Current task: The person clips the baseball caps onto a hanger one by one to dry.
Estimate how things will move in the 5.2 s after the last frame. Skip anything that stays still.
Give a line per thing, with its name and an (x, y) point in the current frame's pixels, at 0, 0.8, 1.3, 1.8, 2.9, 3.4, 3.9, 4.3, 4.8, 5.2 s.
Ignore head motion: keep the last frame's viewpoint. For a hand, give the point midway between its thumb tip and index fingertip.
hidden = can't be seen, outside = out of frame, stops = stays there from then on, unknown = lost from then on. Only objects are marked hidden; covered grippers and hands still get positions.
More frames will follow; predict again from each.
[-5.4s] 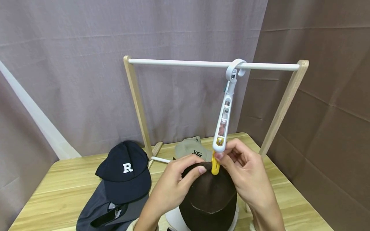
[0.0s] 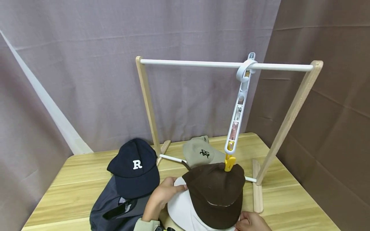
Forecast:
white Colorado baseball cap: (184, 209) (174, 205) (169, 195) (168, 187) (157, 186) (164, 181) (169, 178) (175, 185) (176, 193) (178, 194)
left hand: (194, 187) (183, 179) (165, 171) (153, 167) (137, 175) (147, 176) (161, 186) (161, 176) (171, 151) (178, 158)

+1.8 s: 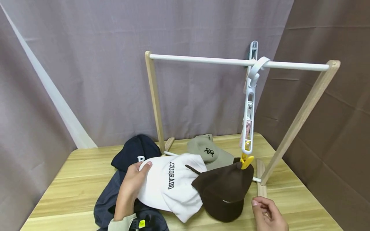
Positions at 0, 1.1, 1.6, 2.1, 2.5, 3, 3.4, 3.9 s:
white Colorado baseball cap: (173, 184) (162, 183) (169, 178) (176, 175) (181, 182) (184, 189) stops
left hand: (157, 163) (141, 171) (152, 172) (166, 182) (166, 172) (179, 148) (185, 155) (183, 159)
right hand: (257, 199) (188, 183) (193, 169) (194, 165) (195, 169) (191, 175) (195, 173) (195, 171)

